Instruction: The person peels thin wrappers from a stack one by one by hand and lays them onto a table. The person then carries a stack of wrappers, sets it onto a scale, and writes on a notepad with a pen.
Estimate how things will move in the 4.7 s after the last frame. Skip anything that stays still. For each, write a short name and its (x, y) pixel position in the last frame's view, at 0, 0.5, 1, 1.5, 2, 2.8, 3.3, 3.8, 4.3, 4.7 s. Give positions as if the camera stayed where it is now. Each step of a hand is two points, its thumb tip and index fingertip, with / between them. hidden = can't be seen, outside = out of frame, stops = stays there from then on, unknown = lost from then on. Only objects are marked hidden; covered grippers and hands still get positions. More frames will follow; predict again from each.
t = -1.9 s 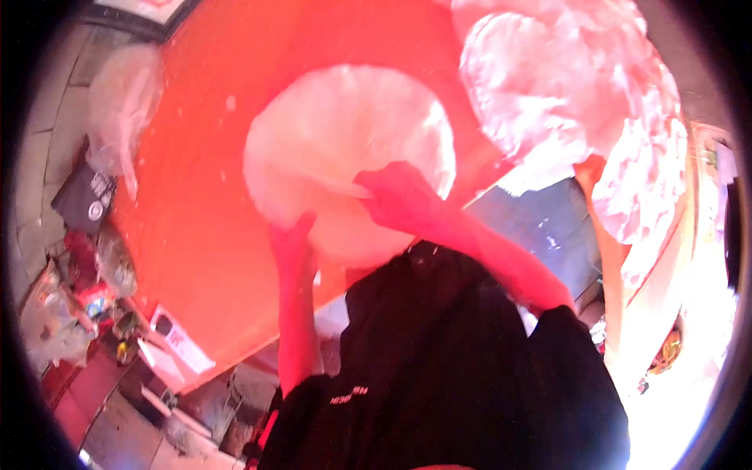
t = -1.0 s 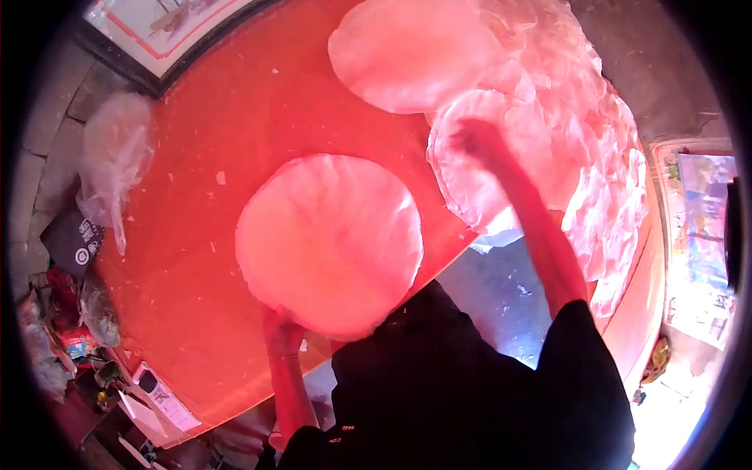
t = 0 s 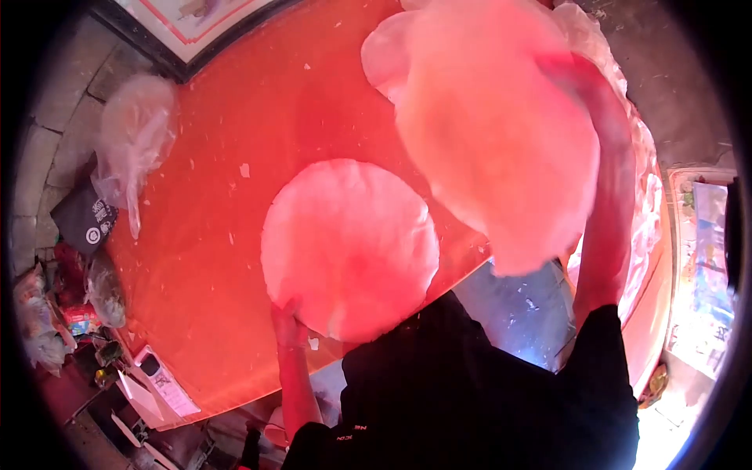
thin round wrapper: (493, 129) (409, 2) hidden hidden hidden hidden (389, 16) stops
thin round wrapper: hidden (349, 249) (351, 250) (355, 243) (470, 146) (434, 129) (426, 125) stops
thin round wrapper: hidden hidden hidden hidden (326, 241) (326, 239) (337, 240) (364, 235) (419, 168) (489, 202)
thin round wrapper: hidden hidden hidden hidden hidden hidden hidden (276, 230) (238, 216) (211, 140)
left hand: (297, 298)/(294, 282) (291, 302)/(297, 280) (324, 284)/(324, 262) (302, 292)/(298, 275) (273, 301)/(277, 287) (274, 293)/(258, 282) (287, 281)/(286, 259) (306, 273)/(299, 249) (190, 270)/(183, 244) (254, 123)/(247, 102)
right hand: (551, 65)/(531, 57) (447, 65)/(436, 63) (357, 293)/(348, 263) (351, 260)/(355, 252) (545, 123)/(557, 119) (535, 144)/(527, 135) (448, 285)/(452, 261) (371, 279)/(370, 270) (531, 211)/(524, 208) (556, 252)/(550, 254)

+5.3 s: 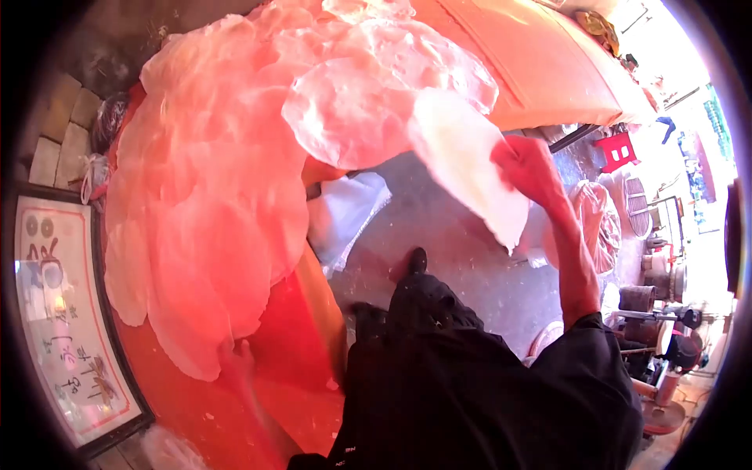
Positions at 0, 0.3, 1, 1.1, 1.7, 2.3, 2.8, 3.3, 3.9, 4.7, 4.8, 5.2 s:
thin round wrapper: (468, 164) (477, 65) (560, 98) (551, 90) outside outside outside outside hidden hidden hidden hidden
left hand: (245, 342)/(232, 334) (300, 305)/(285, 294) (422, 182)/(414, 169) (424, 169)/(417, 156) (398, 117)/(393, 108) (443, 106)/(443, 100) (526, 181)/(533, 176) (576, 242)/(580, 242) (610, 257)/(610, 256) (620, 278)/(615, 275) (622, 276)/(617, 273) (640, 251)/(637, 249)
right hand: (495, 152)/(499, 160) (535, 50)/(527, 55) (577, 69)/(572, 72) (565, 55)/(560, 59) outside (515, 177)/(513, 177) (541, 247)/(541, 246) (538, 322)/(534, 325) (553, 354)/(546, 354) (597, 360)/(594, 360) (603, 350)/(600, 350) (621, 325)/(621, 325)

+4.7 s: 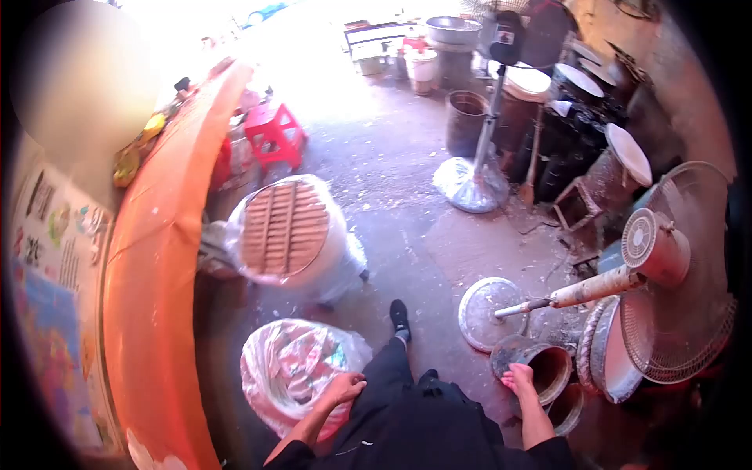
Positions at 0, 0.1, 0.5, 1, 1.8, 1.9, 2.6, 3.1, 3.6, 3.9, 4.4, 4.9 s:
left hand: (365, 382)/(363, 376) (367, 361)/(365, 356) (344, 265)/(345, 264) (351, 222)/(349, 223) (322, 158)/(322, 163) (317, 145)/(318, 149) (341, 103)/(341, 106) (364, 70)/(363, 75) (391, 51)/(391, 53) (415, 48)/(414, 52) (458, 50)/(458, 56) (494, 58)/(492, 70)
right hand: (510, 366)/(508, 366) (500, 354)/(499, 355) (471, 319)/(471, 322) (464, 238)/(463, 241) (451, 167)/(451, 171) (438, 164)/(436, 166) (429, 106)/(428, 110) (444, 114)/(444, 119) (416, 103)/(413, 105) (436, 86)/(433, 86) (485, 83)/(482, 87) (493, 66)/(487, 66)

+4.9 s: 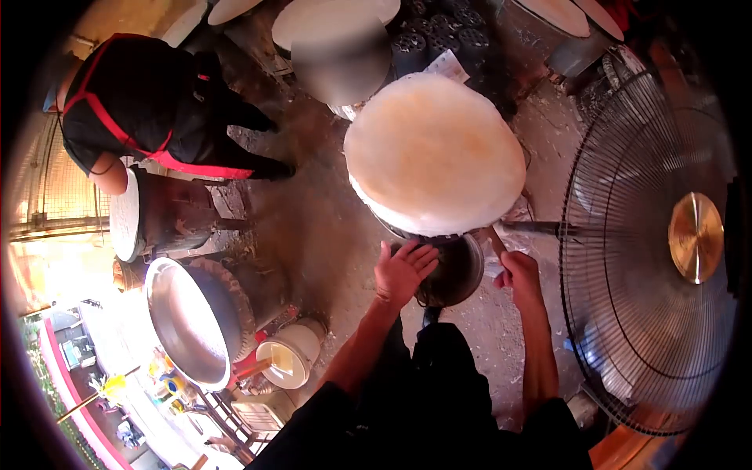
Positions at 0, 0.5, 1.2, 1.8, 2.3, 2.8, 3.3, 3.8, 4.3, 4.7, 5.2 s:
thick stack of round wrappers: (435, 153) (435, 153) (433, 154) (434, 159) (411, 174) (404, 351) (342, 466) outside outside (227, 462) (227, 462)
left hand: (383, 241)/(419, 241) (357, 198)/(396, 182) (342, 163)/(375, 156) (351, 122)/(378, 126) (280, 175)/(330, 163) (321, 415)/(334, 392) outside outside outside outside outside
right hand: (504, 252)/(501, 267) (509, 239)/(504, 246) (529, 180)/(504, 164) (506, 182)/(493, 176) (511, 197)/(490, 188) (465, 309)/(449, 295) outside/(332, 452) outside outside/(201, 468) (190, 446)/(194, 436) (308, 468)/(319, 463)

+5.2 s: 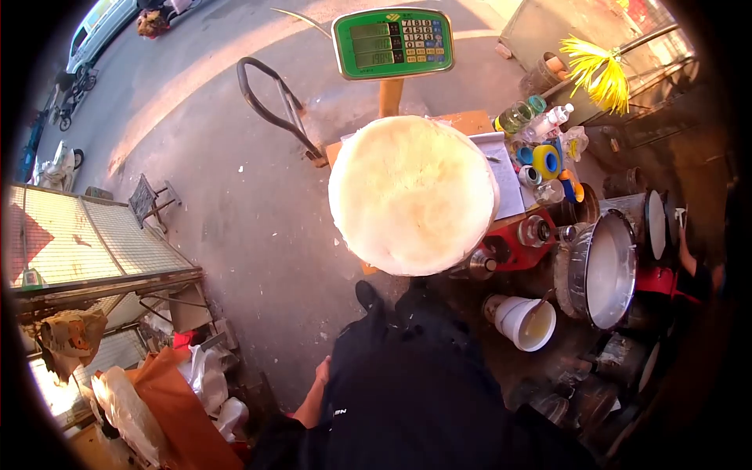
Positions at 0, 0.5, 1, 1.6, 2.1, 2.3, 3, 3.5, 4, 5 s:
white pen: (492, 159) (492, 159) (492, 159) (492, 159) (492, 159) (492, 159) (521, 156) (519, 188) stops
left hand: (326, 352)/(333, 359) (293, 270)/(303, 271) (340, 325)/(345, 332) (371, 301)/(369, 311) (329, 288)/(339, 292) (336, 321)/(344, 326) (380, 357)/(388, 363) (393, 356)/(399, 360) stops
right hand: (466, 361)/(465, 366) (471, 320)/(464, 329) (482, 308)/(479, 319) (493, 327)/(487, 338) (515, 255)/(509, 257) (514, 208)/(513, 206) (510, 172)/(509, 163) (504, 186)/(507, 184) stops

